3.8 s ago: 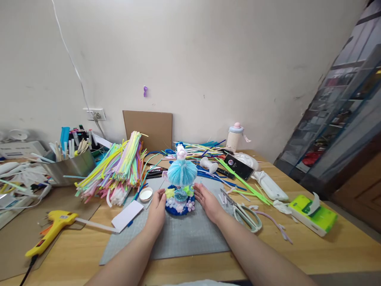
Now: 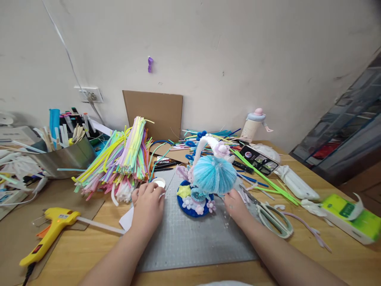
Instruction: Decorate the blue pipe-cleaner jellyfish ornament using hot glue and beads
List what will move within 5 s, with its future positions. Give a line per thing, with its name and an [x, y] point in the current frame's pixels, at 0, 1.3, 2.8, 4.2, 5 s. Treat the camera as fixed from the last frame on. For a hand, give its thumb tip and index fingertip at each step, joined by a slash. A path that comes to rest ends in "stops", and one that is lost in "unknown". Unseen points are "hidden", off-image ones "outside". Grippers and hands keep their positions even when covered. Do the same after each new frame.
pale green-handled scissors: [267, 214] [266, 211] [325, 228] [298, 236] [298, 236]
short clear bead strand: [162, 195] [208, 224] [293, 203] hidden hidden
left hand: [163, 194]/[166, 194] [207, 228]/[207, 222] [299, 215]/[287, 215] [230, 212]/[230, 215] [240, 215]/[242, 218]
right hand: [216, 186]/[213, 179] [269, 215]/[270, 214] [325, 221]/[313, 234] unknown

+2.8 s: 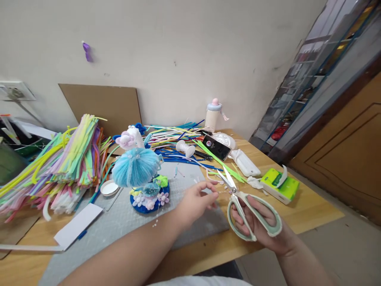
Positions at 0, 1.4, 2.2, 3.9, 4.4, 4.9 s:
pale green-handled scissors: [244, 203] [232, 214] stops
white spool of bead string: [186, 149] [186, 149] [182, 149] [320, 260] [300, 243] [323, 262]
left hand: [223, 196]/[217, 198] [178, 204]/[179, 207] [183, 206]/[188, 208] [260, 209]/[247, 218] [253, 217]/[244, 221] [243, 226]/[252, 233]

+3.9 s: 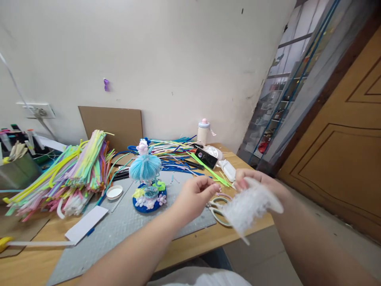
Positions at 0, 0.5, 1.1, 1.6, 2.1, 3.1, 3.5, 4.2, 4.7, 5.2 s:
white spool of bead string: [249, 207] [242, 202] [251, 210] [254, 233] [256, 225] [227, 216] [209, 192] [182, 160] stops
left hand: [222, 187]/[218, 195] [222, 196]/[219, 202] [219, 205]/[225, 211] [215, 207]/[224, 213] [220, 220]/[233, 234] [212, 222]/[223, 223] [203, 205]/[213, 206] [176, 217]/[182, 213] [170, 210]/[175, 207] [175, 212]/[176, 212]
right hand: [243, 188]/[242, 185] [242, 192]/[239, 190] [245, 190]/[244, 193] [245, 209]/[246, 208] [248, 202]/[252, 210] [230, 217]/[227, 210] [217, 193]/[216, 184] [181, 158]/[182, 154] [228, 213]/[221, 209] [219, 212]/[217, 208]

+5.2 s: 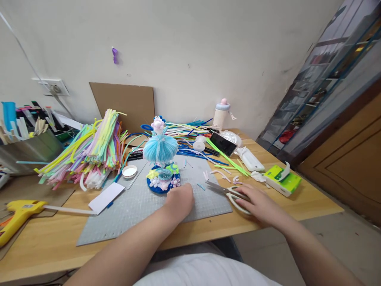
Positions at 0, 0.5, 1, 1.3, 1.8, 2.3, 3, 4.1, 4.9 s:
pale green-handled scissors: [232, 195] [225, 200] [212, 210] [219, 216] [218, 222] [217, 228] [219, 228] [226, 229] [222, 231]
short clear bead strand: hidden hidden hidden hidden [179, 230] [187, 220] [192, 222] [193, 216] [191, 216]
left hand: [189, 195]/[189, 195] [144, 211]/[141, 219] [176, 210]/[176, 208] [174, 213]/[174, 210] [190, 217]/[185, 220] [193, 211]/[189, 213] [200, 213]/[196, 215] [198, 208]/[190, 210] [195, 208]/[188, 210]
right hand: [237, 200]/[233, 195] [245, 198]/[234, 202] [228, 208]/[223, 210] [228, 221]/[224, 222] [219, 235]/[222, 229] [219, 240]/[231, 240] [222, 238]/[237, 241] [229, 242]/[235, 239] [225, 243]/[234, 246]

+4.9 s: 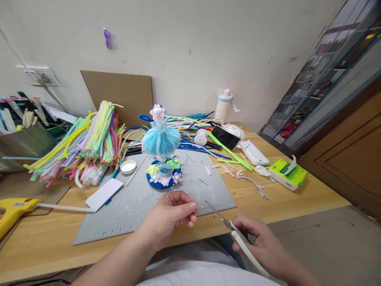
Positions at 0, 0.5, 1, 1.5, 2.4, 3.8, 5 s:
pale green-handled scissors: [235, 233] [238, 218] [241, 221] [242, 225] [239, 226] [238, 226] [234, 230]
short clear bead strand: [195, 214] hidden hidden hidden hidden hidden [206, 209]
left hand: [200, 205]/[192, 207] [151, 208]/[162, 193] [192, 194]/[194, 196] [194, 194]/[196, 200] [191, 201]/[198, 207] [198, 202]/[204, 207] [205, 204]/[198, 204]
right hand: [232, 241]/[240, 243] [232, 222]/[237, 224] [236, 225]/[238, 226] [239, 231]/[242, 230] [237, 235]/[243, 233] [235, 234]/[242, 235] [232, 238]/[238, 238]

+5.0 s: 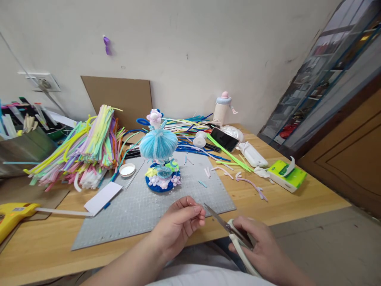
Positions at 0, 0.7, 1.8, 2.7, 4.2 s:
pale green-handled scissors: [232, 234] [233, 230] [219, 183] stops
left hand: [202, 208]/[196, 207] [198, 208]/[192, 206] [153, 190]/[155, 192] [143, 176]/[142, 178] [141, 179]/[142, 171]
right hand: [230, 242]/[237, 241] [229, 233]/[236, 236] [159, 183]/[157, 184] [178, 161]/[177, 162] unknown

